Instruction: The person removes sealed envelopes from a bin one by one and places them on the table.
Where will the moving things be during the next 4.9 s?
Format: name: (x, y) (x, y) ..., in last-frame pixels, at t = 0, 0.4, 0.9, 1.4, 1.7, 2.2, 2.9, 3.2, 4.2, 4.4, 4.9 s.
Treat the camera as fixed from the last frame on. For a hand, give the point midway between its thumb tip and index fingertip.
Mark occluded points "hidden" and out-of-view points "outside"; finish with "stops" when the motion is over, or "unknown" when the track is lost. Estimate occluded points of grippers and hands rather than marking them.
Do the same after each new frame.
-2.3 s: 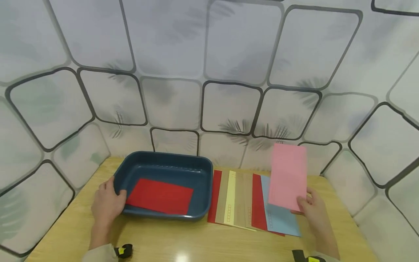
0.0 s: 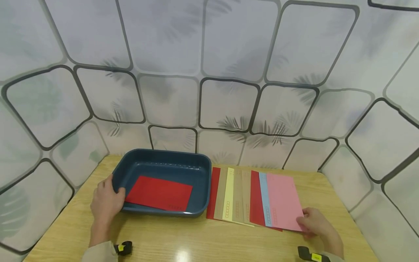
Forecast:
pink envelope: (285, 202) (275, 207) stops
right hand: (299, 217) (301, 215) (303, 211) (298, 206) (293, 202) (281, 192) (263, 192) (256, 193) (237, 195) (233, 194) (220, 191)

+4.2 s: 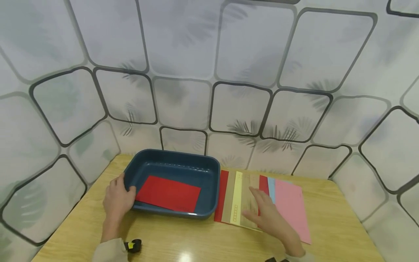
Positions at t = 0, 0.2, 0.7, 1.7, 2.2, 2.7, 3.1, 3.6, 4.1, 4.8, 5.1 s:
right hand: (246, 198) (242, 198) (229, 194) (191, 198) (177, 194) (171, 197) (170, 200) (172, 200) (174, 197) (180, 192) (182, 186)

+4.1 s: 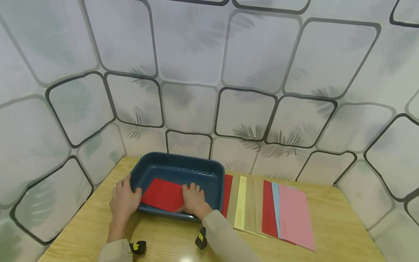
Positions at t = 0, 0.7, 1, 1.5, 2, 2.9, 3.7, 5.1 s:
red envelope: (173, 196) (174, 195) (173, 195) (179, 187) (189, 175) (202, 172) (230, 175) (255, 181)
right hand: (178, 200) (185, 195) (187, 189) (191, 182) (201, 176) (214, 176) (244, 182) (269, 188)

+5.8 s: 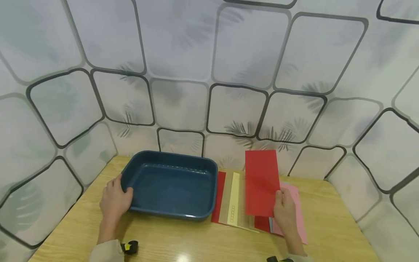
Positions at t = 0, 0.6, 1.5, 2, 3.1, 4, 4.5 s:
red envelope: (263, 183) (293, 189) (301, 203) (299, 208) stops
right hand: (277, 191) (309, 200) (318, 209) (315, 212) (313, 214) (316, 217) (317, 218)

